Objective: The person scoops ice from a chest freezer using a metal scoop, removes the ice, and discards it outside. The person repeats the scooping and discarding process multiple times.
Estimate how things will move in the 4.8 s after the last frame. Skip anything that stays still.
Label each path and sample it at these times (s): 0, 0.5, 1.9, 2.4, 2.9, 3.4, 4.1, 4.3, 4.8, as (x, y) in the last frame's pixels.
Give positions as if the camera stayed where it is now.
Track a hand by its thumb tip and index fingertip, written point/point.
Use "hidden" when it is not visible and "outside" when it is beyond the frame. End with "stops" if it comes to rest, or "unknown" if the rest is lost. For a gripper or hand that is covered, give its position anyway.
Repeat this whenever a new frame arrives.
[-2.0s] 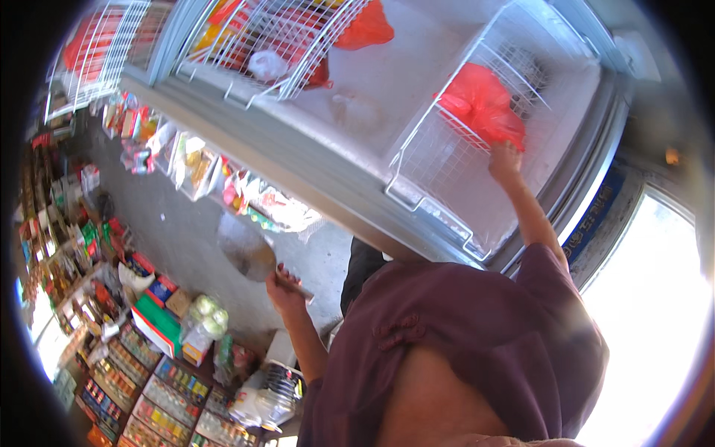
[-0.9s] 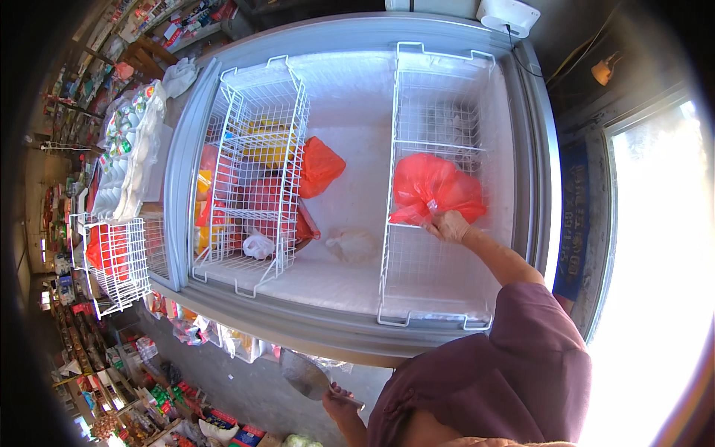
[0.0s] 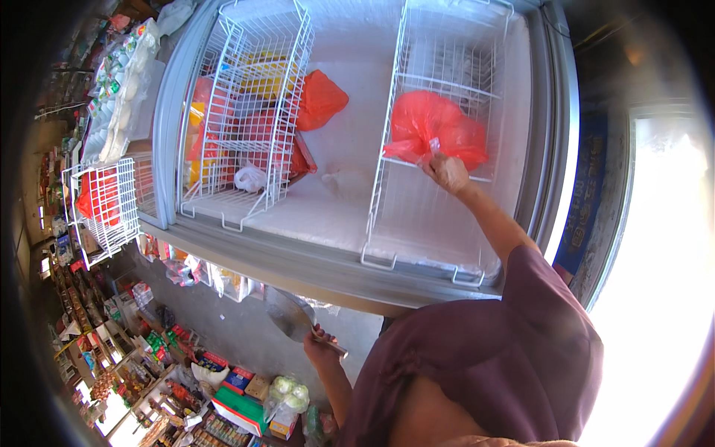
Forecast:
metal ice scoop: (293, 316) (286, 311) (178, 301) (292, 125) (316, 127) (314, 121) (345, 130) (360, 131) (365, 128)
white wire basket with a red bag: (438, 136) (424, 136) (407, 134) (407, 134) (407, 134) (407, 134) (434, 136) (446, 135) (446, 129)
small scraper with a pale handle: hidden hidden hidden hidden (483, 127) (471, 216) hidden hidden hidden
left hand: (310, 331)/(317, 327) (304, 325)/(311, 319) (222, 306)/(240, 303) (304, 151)/(309, 154) (322, 155)/(332, 162) (323, 145)/(336, 153) (361, 157)/(372, 162) (375, 158)/(386, 164) (382, 157)/(391, 161)
right hand: (421, 164)/(437, 168) (401, 157)/(416, 162) (453, 115)/(452, 115) (487, 93)/(487, 94) (485, 148)/(485, 154) (478, 243)/(478, 244) (477, 187)/(477, 163) stops

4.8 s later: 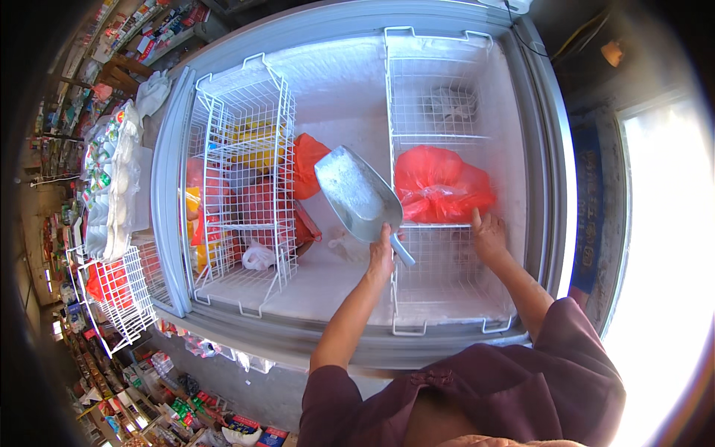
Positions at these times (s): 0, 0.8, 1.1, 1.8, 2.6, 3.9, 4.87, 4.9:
metal ice scoop: (361, 198) (265, 330) (272, 408) (294, 431) (272, 357) (293, 353) (285, 366) (286, 367)
left hand: (383, 225)/(392, 225) (302, 354)/(321, 331) (305, 422)/(321, 401) (325, 441)/(337, 425) (307, 375)/(311, 363) (321, 372)/(335, 370) (336, 383)/(326, 379) (335, 383)/(327, 378)
right hand: (479, 231)/(475, 209) (448, 241)/(436, 217) (442, 241)/(431, 215) (454, 224)/(452, 201) (399, 129)/(396, 99) (362, 74)/(353, 61) (384, 147)/(376, 151) (386, 152)/(377, 156)

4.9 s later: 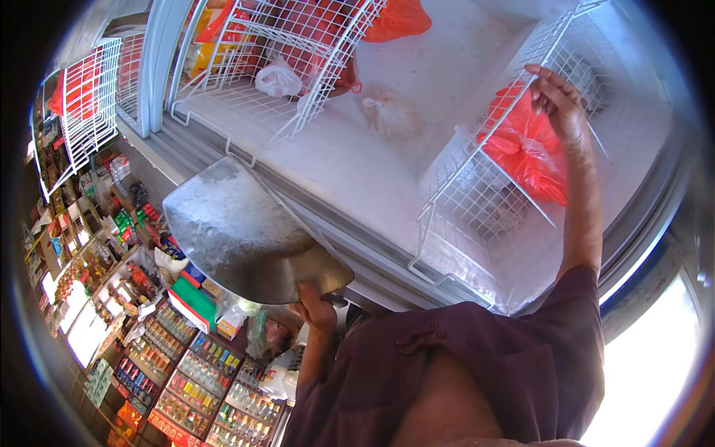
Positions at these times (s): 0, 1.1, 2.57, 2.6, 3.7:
metal ice scoop: (255, 237) (246, 330) (343, 245) (339, 250) (191, 200)
left hand: (308, 281)/(299, 269) (293, 355)/(306, 312) (321, 333)/(327, 332) (315, 334)/(320, 333) (235, 299)/(239, 297)
right hand: (542, 80)/(526, 71) (335, 356)/(330, 340) (375, 268)/(378, 258) (369, 269)/(373, 260) (202, 202)/(204, 200)

